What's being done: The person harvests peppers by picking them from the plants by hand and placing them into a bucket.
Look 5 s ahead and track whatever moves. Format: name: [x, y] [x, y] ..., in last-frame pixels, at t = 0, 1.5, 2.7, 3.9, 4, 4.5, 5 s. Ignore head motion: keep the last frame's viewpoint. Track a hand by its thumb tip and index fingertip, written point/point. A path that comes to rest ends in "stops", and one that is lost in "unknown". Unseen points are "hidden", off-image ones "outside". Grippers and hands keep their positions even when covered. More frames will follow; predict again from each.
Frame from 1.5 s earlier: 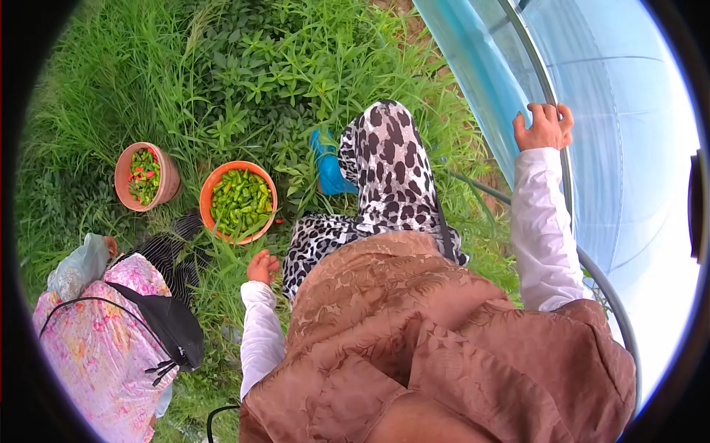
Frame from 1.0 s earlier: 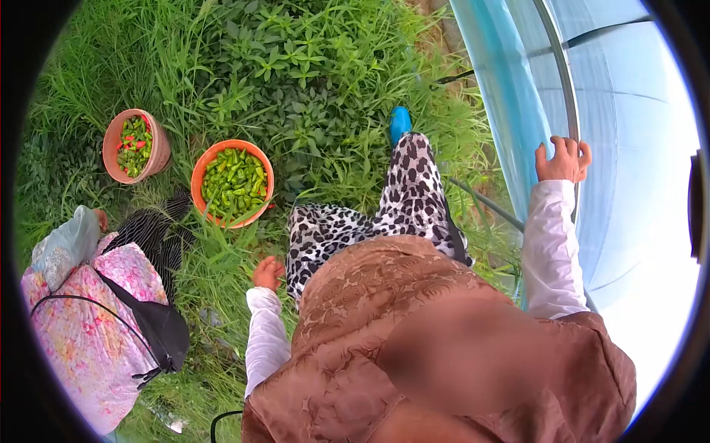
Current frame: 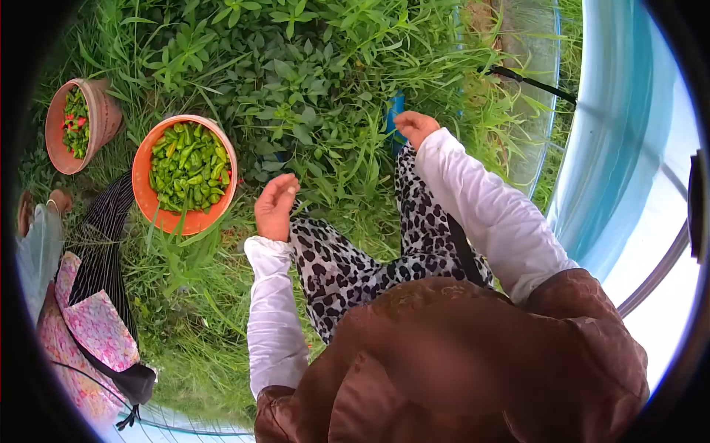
handful of green peppers: hidden [356, 155] hidden [354, 152] [353, 155] [401, 131] [373, 141]
left hand: [292, 188]/[291, 177] [335, 135]/[335, 132] [287, 142]/[298, 141] [285, 145]/[293, 143] [284, 143]/[293, 141] [278, 149]/[287, 143] [295, 137]/[303, 133]
right hand: [400, 130]/[395, 119] [352, 161]/[347, 153] [350, 124]/[357, 121] [351, 157]/[349, 148] [346, 162]/[346, 154] [396, 129]/[396, 129] [372, 145]/[367, 139]

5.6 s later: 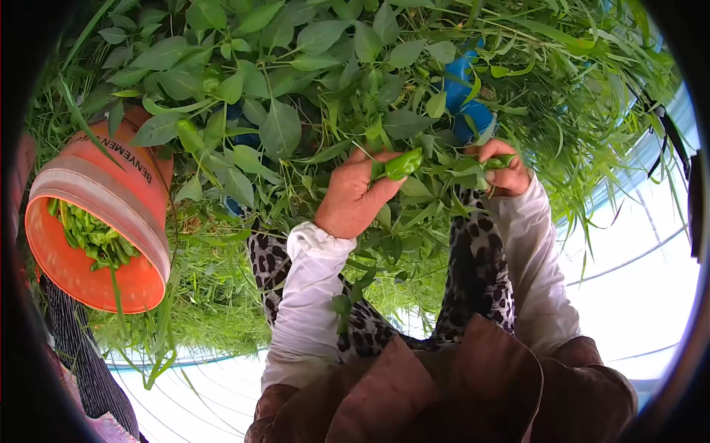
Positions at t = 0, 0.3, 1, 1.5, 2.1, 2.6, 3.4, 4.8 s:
handful of green peppers: [496, 163] [535, 234] [404, 217] [393, 308] [375, 172] [363, 99] [393, 137] [404, 166]
green pepper: [402, 164] [387, 148] hidden hidden hidden hidden hidden hidden
left hand: [401, 178]/[410, 160] [393, 170]/[402, 157] [386, 198]/[379, 167] [376, 210]/[367, 176] [391, 206]/[381, 175] [339, 177]/[290, 138] [413, 212]/[407, 206] [429, 245]/[431, 236]
right hand: [490, 178]/[478, 158] [519, 256]/[513, 243] [406, 226]/[380, 216] [397, 336]/[376, 323] [217, 91]/[208, 47] [373, 104]/[336, 97] [411, 119]/[374, 95] [414, 181]/[386, 159]

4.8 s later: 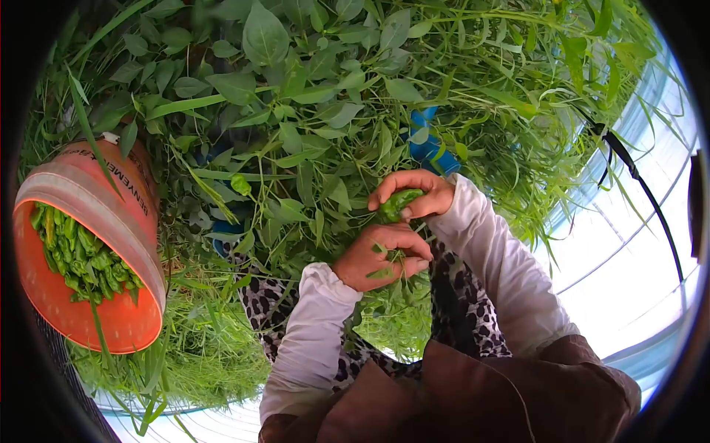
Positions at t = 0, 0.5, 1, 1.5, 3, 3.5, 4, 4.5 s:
handful of green peppers: [397, 205] [455, 215] hidden hidden [427, 192] [402, 199] [375, 205] [366, 221]
left hand: [422, 266]/[423, 259] [387, 213]/[376, 212] [373, 193]/[366, 187] [392, 195]/[378, 167] [320, 204]/[323, 185] [318, 204]/[320, 189] [359, 201]/[345, 177] [352, 193]/[343, 172]
right hand: [406, 216]/[382, 200] [461, 211]/[438, 206] [357, 175]/[349, 153] [362, 217]/[350, 200] [425, 188]/[419, 176] [351, 154]/[325, 145] [377, 222]/[368, 213] [361, 232]/[355, 214]

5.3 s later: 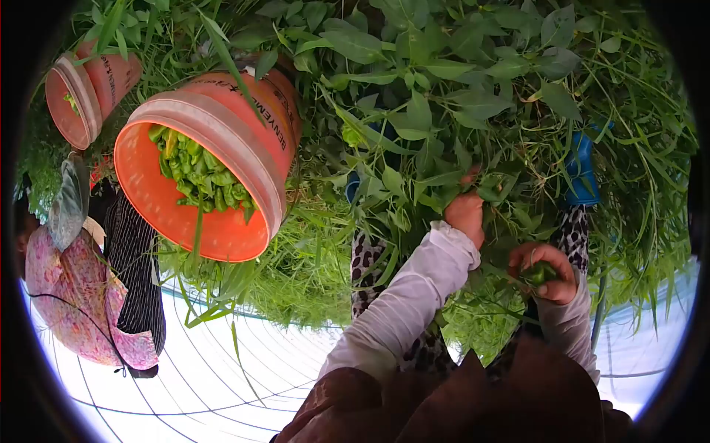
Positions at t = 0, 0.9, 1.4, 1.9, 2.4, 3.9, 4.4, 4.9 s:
handful of green peppers: [538, 274] hidden hidden hidden hidden hidden [518, 192] [522, 154]
left hand: [485, 185]/[482, 170] [474, 184]/[476, 174] [476, 180]/[471, 168] [516, 217]/[517, 185] [457, 163]/[443, 134] [436, 150]/[419, 142] [432, 150]/[415, 138] [423, 140]/[434, 140]
right hand: [533, 298]/[519, 278] [546, 149]/[554, 134] [565, 182]/[558, 177] [432, 50]/[430, 9] [412, 159]/[406, 143] [474, 249]/[454, 213] [507, 203]/[508, 184] [515, 159]/[523, 132]

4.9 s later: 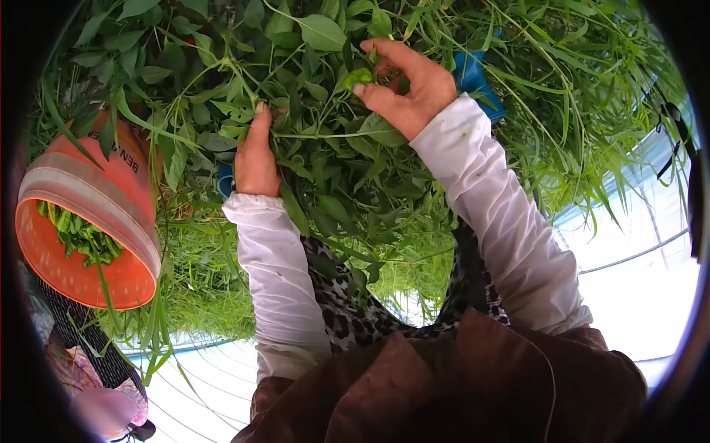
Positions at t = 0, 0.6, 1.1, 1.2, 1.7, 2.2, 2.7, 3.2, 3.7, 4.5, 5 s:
handful of green peppers: [372, 79] [408, 162] outside outside hidden hidden hidden hidden hidden [372, 83] [337, 164]
left hand: [257, 106]/[277, 103] [270, 106]/[280, 107] [255, 113]/[265, 116] [256, 114]/[265, 118] [270, 109]/[273, 105] [273, 120]/[278, 122] [284, 124]/[276, 122] [288, 142]/[288, 130] [284, 142]/[279, 127] [285, 125]/[276, 120] [298, 125]/[293, 120]
right hand: [362, 86]/[368, 54] [393, 184]/[385, 176] outside outside [300, 144]/[299, 127] [309, 113]/[298, 100] [296, 138]/[288, 105] [301, 139]/[287, 110] [307, 9]/outside [355, 104]/[349, 87] [323, 198]/[320, 173]

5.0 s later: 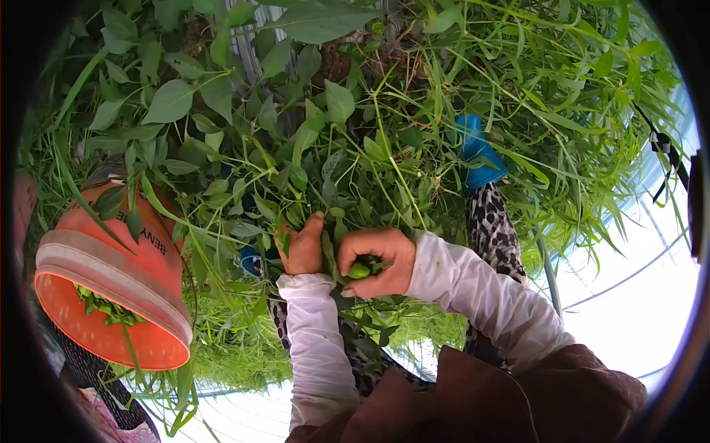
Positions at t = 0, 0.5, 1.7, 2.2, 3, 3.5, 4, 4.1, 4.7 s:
handful of green peppers: [364, 267] [124, 326] hidden hidden hidden hidden hidden hidden hidden
small green pepper: hidden hidden [380, 104] [381, 128] [411, 115] [415, 142] [433, 143] [445, 120] [416, 130]
left hand: [318, 214]/[313, 208] [325, 213]/[305, 204] [323, 220]/[305, 208] [317, 213]/[305, 201] [321, 228]/[318, 210] [325, 223]/[317, 208] [324, 222]/[300, 207] [327, 223]/[295, 208] [316, 216]/[308, 202]
right hand: [352, 292]/[348, 272] [187, 368]/[140, 346] [384, 117]/[385, 99] [380, 142]/[377, 118] [404, 122]/[391, 109] [416, 151]/[396, 133] [429, 148]/[409, 134] [436, 130]/[416, 106] [404, 132]/[404, 114]

